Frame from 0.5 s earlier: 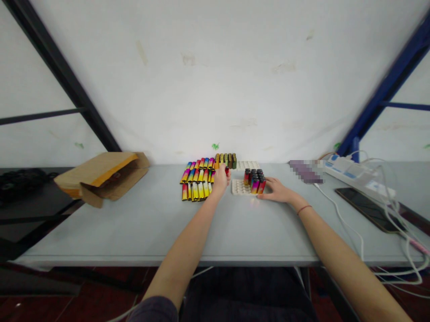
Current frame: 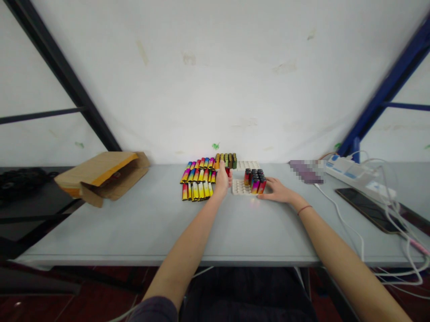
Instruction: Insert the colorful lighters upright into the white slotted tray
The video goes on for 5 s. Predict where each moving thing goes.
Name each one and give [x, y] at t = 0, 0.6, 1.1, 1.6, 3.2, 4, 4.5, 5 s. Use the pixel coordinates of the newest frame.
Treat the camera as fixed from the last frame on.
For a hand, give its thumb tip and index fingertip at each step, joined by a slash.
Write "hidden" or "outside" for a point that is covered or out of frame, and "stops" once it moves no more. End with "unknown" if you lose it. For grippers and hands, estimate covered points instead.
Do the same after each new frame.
red gradient lighter: [228, 173] [228, 172] [243, 176] [246, 180] stops
blue gradient lighter: hidden hidden [218, 177] [218, 177] [228, 168] [226, 172] [226, 173] [235, 176]
left hand: [224, 156]/[228, 174] [224, 158]/[229, 174] [246, 173]/[245, 171] [249, 179]/[248, 175] [227, 163]/[230, 169] [223, 164]/[227, 174] [221, 163]/[226, 174] unknown

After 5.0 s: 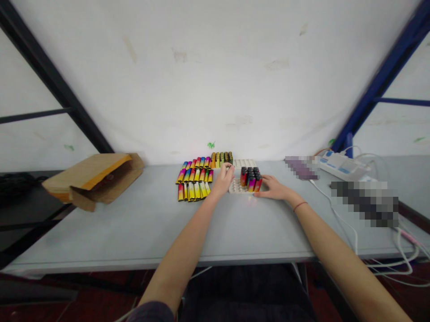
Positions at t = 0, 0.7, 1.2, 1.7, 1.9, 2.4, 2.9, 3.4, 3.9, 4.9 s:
blue gradient lighter: [231, 175] [244, 180] stops
magenta gradient lighter: [210, 176] [210, 176] [210, 176] [210, 176] [210, 176] [216, 178] [221, 176] [226, 172] [222, 170] [219, 169]

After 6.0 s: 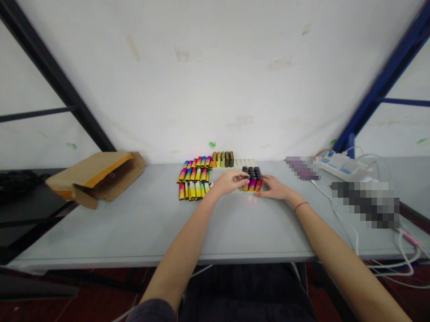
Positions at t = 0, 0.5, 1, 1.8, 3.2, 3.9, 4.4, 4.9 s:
white-yellow gradient lighter: [211, 186] [211, 186] [216, 185] [221, 184] hidden [221, 169] [235, 171] [238, 173]
left hand: [248, 182]/[248, 179] [221, 169]/[220, 173] unknown

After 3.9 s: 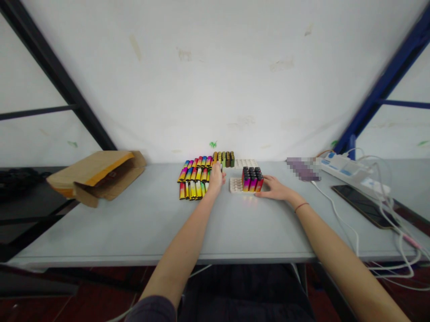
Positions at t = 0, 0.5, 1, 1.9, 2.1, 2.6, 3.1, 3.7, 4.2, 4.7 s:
white-yellow gradient lighter: [221, 169] [236, 171] [239, 173] stops
white-yellow gradient lighter: hidden [209, 189] [209, 189] [209, 189] [209, 189] [221, 183] [219, 174] [217, 170] [217, 170] [223, 169]
left hand: [219, 162]/[223, 168] [234, 169]/[236, 166] [237, 173]/[239, 167] unknown

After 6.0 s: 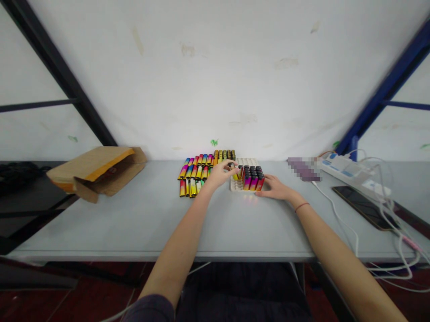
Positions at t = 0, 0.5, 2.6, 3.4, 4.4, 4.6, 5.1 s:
green gradient lighter: hidden hidden [208, 183] [222, 166] [220, 172] stops
left hand: [239, 170]/[237, 167] [243, 178]/[243, 172] [212, 181]/[204, 183] [224, 167]/[227, 170] [215, 158]/[223, 171] [216, 163]/[220, 175] [216, 168]/[219, 175]

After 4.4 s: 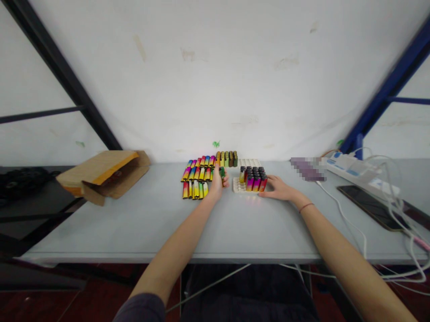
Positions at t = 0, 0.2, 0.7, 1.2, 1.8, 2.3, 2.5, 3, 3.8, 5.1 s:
green gradient lighter: [222, 174] [221, 175] [221, 174] [222, 175] [224, 173] [238, 176] [241, 178] stops
pale green-yellow gradient lighter: [206, 189] [206, 189] [206, 189] [206, 189] [206, 189] [206, 189] [206, 189] [206, 189] [206, 189] [215, 174]
left hand: [217, 160]/[225, 173] [218, 164]/[223, 176] [218, 169]/[222, 176] [216, 168]/[222, 177] [222, 164]/[225, 173] [239, 173]/[240, 169] [241, 177]/[243, 173] [240, 178]/[245, 174] [209, 187]/[205, 188] [213, 167]/[216, 176]

